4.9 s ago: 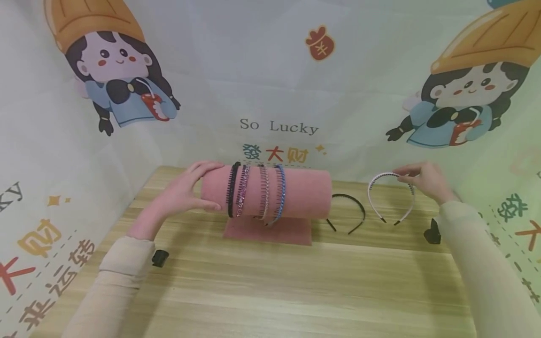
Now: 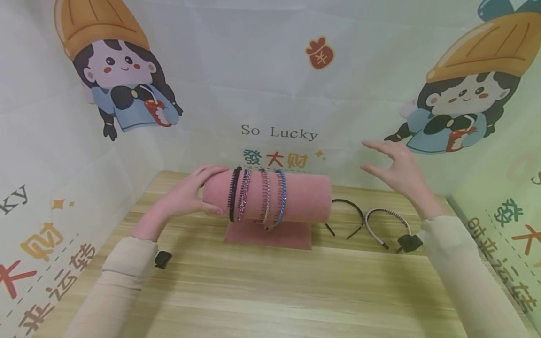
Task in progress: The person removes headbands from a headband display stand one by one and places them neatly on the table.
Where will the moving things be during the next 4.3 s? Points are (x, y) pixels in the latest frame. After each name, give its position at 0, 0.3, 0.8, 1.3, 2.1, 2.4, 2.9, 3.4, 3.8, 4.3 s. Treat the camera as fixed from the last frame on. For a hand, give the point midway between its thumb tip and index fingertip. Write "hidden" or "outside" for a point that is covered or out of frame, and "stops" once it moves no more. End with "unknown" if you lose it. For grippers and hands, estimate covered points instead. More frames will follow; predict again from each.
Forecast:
right hand: (349, 155) (342, 153) (319, 154) (307, 160) (300, 163) (296, 164) (290, 165) (288, 167) (286, 169) (281, 174)

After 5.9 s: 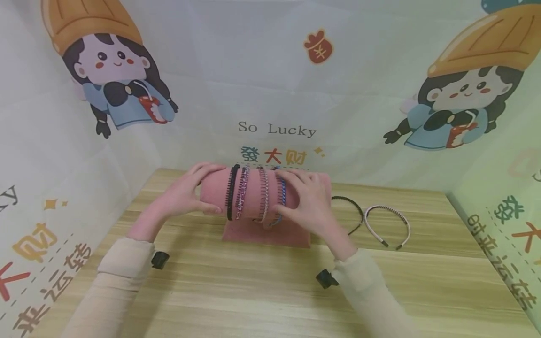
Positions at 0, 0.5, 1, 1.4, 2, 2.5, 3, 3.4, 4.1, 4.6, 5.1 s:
blue beaded headband: (282, 194) (285, 193) (292, 189) (298, 188) (303, 188) (307, 184) (312, 179) (316, 179) (324, 176) (331, 173) (335, 172)
right hand: (268, 188) (271, 187) (279, 184) (285, 182) (294, 182) (299, 177) (308, 172) (314, 172) (327, 169) (336, 167) (344, 168)

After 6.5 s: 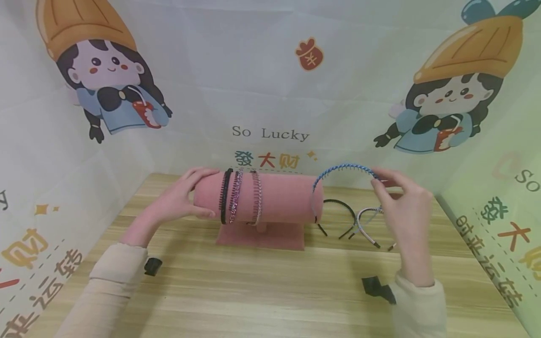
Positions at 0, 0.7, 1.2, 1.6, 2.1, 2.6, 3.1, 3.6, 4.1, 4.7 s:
blue beaded headband: (348, 192) (376, 193) (407, 183) (429, 170) (449, 169) (451, 195) (447, 221) (440, 240) (430, 236) (425, 233)
right hand: (360, 173) (380, 170) (403, 157) (422, 145) (434, 141) (433, 167) (431, 197) (420, 216) (412, 215) (410, 215)

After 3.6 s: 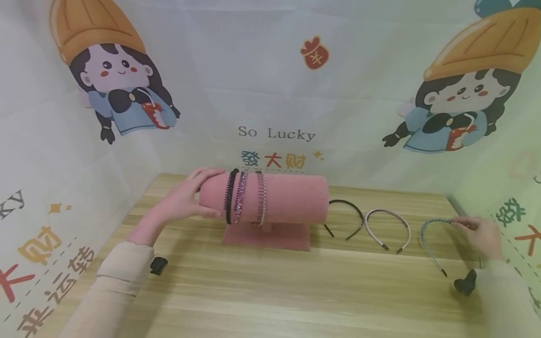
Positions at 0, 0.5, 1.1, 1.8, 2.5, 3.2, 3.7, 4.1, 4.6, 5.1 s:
blue beaded headband: (450, 243) (440, 239) (435, 236) (433, 235) (437, 237) stops
right hand: (431, 217) (423, 217) (420, 216) (415, 211) (428, 198) (417, 165) (394, 152) (367, 145) (332, 145) (301, 150)

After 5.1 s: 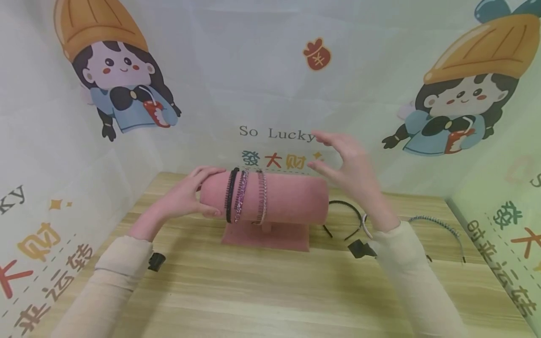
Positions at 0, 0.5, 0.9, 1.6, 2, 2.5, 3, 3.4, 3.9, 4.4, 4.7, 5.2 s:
light pink beaded headband: (263, 197) (263, 197) (263, 197) (263, 197) (263, 197) (262, 198) (263, 198) (263, 198) (264, 197) (259, 193) (266, 193) (277, 190)
right hand: (302, 150) (281, 159) (269, 166) (259, 176) (257, 183) (252, 192) (255, 195) (253, 194) (253, 194) (253, 191) (257, 190) (268, 183)

